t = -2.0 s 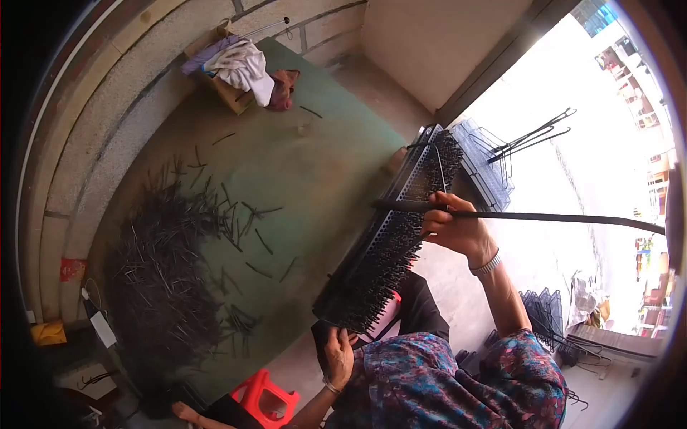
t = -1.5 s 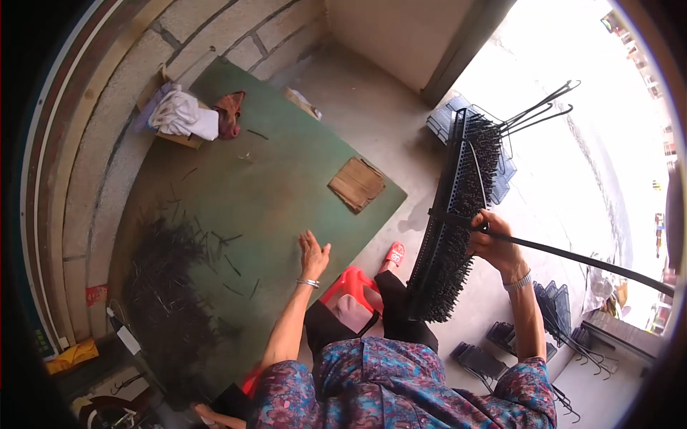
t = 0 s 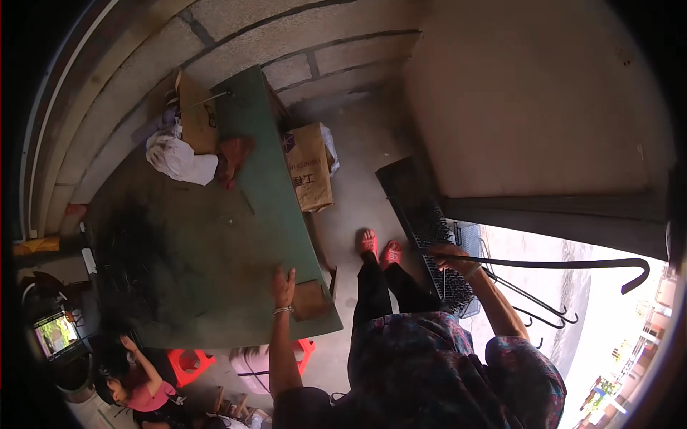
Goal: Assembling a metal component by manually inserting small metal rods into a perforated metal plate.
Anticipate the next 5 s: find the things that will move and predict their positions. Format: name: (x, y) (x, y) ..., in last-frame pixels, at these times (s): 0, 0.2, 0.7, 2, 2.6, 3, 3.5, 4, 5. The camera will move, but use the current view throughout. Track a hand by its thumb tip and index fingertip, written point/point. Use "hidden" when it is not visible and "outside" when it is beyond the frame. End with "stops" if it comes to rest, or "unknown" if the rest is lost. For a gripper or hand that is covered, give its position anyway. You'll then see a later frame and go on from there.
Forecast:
perforated metal rack filled with rods: (424, 234) (405, 192) (383, 128) (363, 110) (343, 115) (336, 108) (337, 110) (347, 114) (347, 114)
left hand: (291, 274)/(278, 267) (296, 238)/(272, 229) (294, 225)/(265, 234) (302, 230)/(273, 241) (307, 232)/(275, 239) unknown
right hand: (433, 257)/(426, 255) (418, 218)/(417, 225) (395, 167)/(399, 176) (372, 142)/(377, 147) (359, 141)/(363, 144) (355, 133)/(359, 135) (365, 124)/(367, 124) (407, 212)/(407, 212) (534, 332)/(529, 323)

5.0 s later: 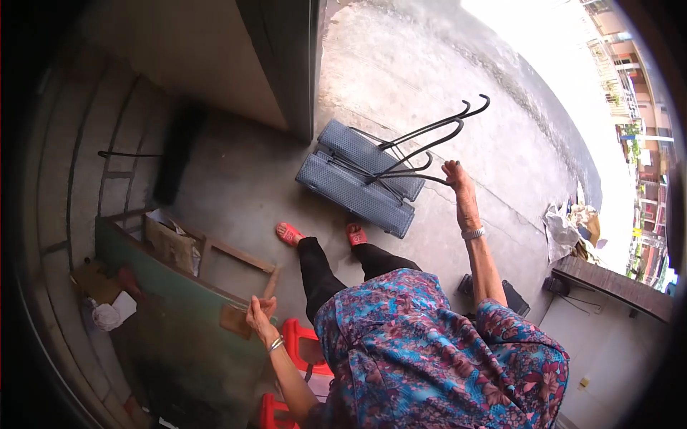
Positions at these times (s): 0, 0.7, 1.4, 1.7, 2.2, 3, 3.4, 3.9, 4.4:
empty perforated metal rack with hook: (354, 194) (354, 221) (355, 279) (377, 314) (336, 309) (297, 363) (269, 349) (253, 333) (244, 335)
left hand: (250, 296)/(262, 300) (328, 306)/(337, 303) (400, 231)/(379, 220) (386, 240)/(380, 246) (311, 391)/(319, 379) (266, 426)/(274, 417) (238, 407)/(247, 401) (209, 377)/(218, 375) (202, 374)/(205, 368)
right hand: (458, 167)/(452, 160) (442, 165)/(432, 150) (623, 380)/(604, 383) unknown

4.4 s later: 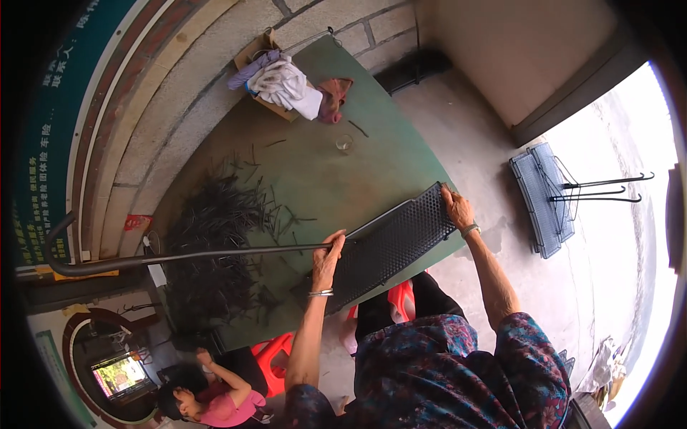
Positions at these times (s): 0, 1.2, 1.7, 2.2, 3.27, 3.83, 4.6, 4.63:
empty perforated metal rack with hook: (381, 247) (367, 256) (345, 278) (352, 268) (362, 254) (349, 271) (314, 310) (314, 310)
left hand: (340, 235)/(343, 233) (277, 290)/(272, 277) (288, 314)/(290, 305) (291, 305)/(295, 297) (298, 310)/(302, 302) (294, 313)/(298, 304) (286, 284)/(272, 293) (287, 282)/(273, 290)
right hand: (443, 190)/(446, 197) (436, 203)/(445, 197) (454, 180)/(460, 176) (476, 176)/(477, 168) (478, 158)/(475, 146) (448, 177)/(464, 173) (252, 287)/(253, 277) (245, 286)/(245, 275)

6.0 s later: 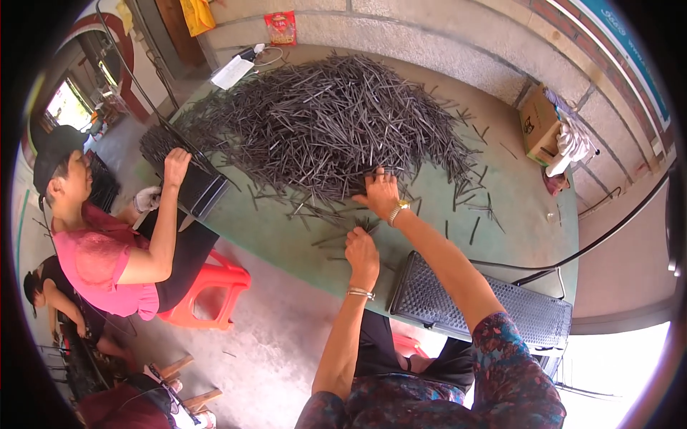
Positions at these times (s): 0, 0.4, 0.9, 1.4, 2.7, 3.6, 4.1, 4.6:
bundle of thin dark metal rods: (365, 226) (350, 223) (370, 211) (374, 221) (384, 205) (399, 205) (401, 199) (411, 211)
left hand: (365, 241)/(361, 236) (360, 238)/(349, 234) (374, 228)/(362, 225) (364, 228)/(369, 227) (387, 184)/(398, 192) (386, 175)/(391, 182) (381, 167)/(386, 175) (406, 187)/(415, 189)
right hand: (356, 194)/(370, 176) (357, 194)/(368, 178) (390, 219)/(398, 207) (408, 195)/(413, 194) (393, 207)/(396, 204) (421, 201)/(418, 215) (433, 195)/(433, 205) (430, 188)/(431, 190)

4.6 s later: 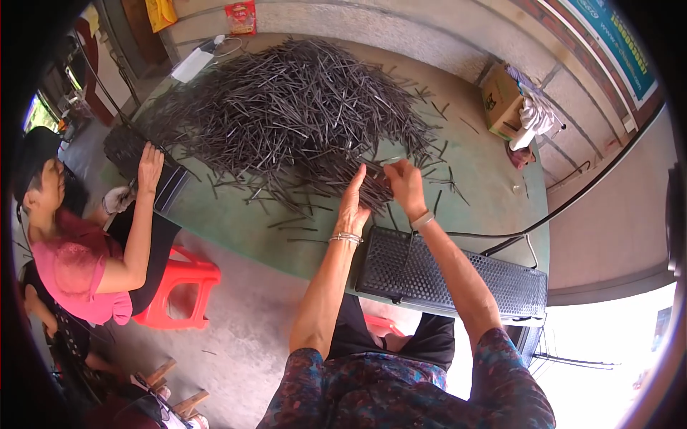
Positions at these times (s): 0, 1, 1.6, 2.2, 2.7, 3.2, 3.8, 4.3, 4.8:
bundle of thin dark metal rods: (368, 190) (339, 190) (338, 213) (333, 221) (319, 228) (328, 256) (333, 273) (359, 275) (379, 279)
left hand: (362, 166)/(372, 167) (353, 204)/(336, 191) (357, 213)/(338, 197) (351, 224)/(337, 215) (321, 209)/(322, 212) (329, 237)/(334, 233) (340, 257)/(344, 257) (371, 266)/(373, 268) (394, 275)/(398, 275)
right hand: (386, 165)/(388, 168) (325, 193)/(334, 181) (332, 196)/(332, 194) (381, 198)/(379, 193) (402, 227)/(411, 227) (400, 208)/(402, 205) (390, 223)/(389, 220) (391, 231)/(394, 232) (410, 257)/(407, 251)

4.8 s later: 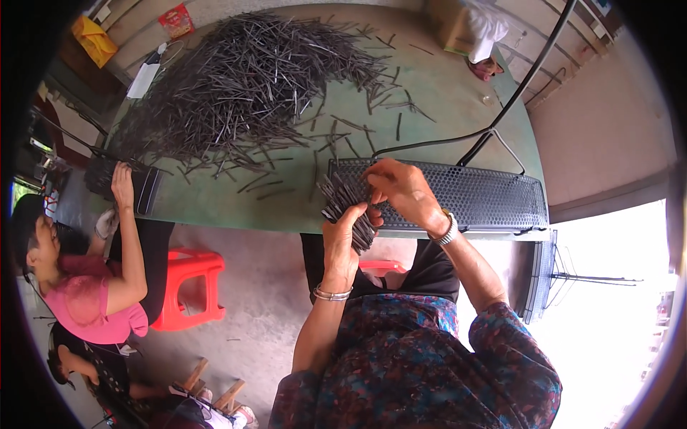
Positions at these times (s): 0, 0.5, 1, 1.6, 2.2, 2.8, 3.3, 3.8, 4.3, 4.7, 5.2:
left hand: (362, 202)/(368, 202) (352, 206)/(356, 210) (359, 203)/(361, 205) (358, 205)/(362, 204) (351, 204)/(355, 211) (350, 203)/(353, 210) (348, 204)/(352, 208) (354, 205)/(360, 209) (363, 203)/(370, 202) (365, 205)/(366, 200) (359, 204)/(365, 202)
right hand: (374, 179)/(371, 175) (354, 146)/(355, 143) (347, 191)/(350, 190) (364, 179)/(363, 180) (360, 149)/(363, 147) (349, 157)/(351, 152) (351, 150)/(352, 149) (353, 180)/(358, 180) (364, 186)/(364, 185) (364, 190)/(366, 187) (381, 165)/(379, 166)

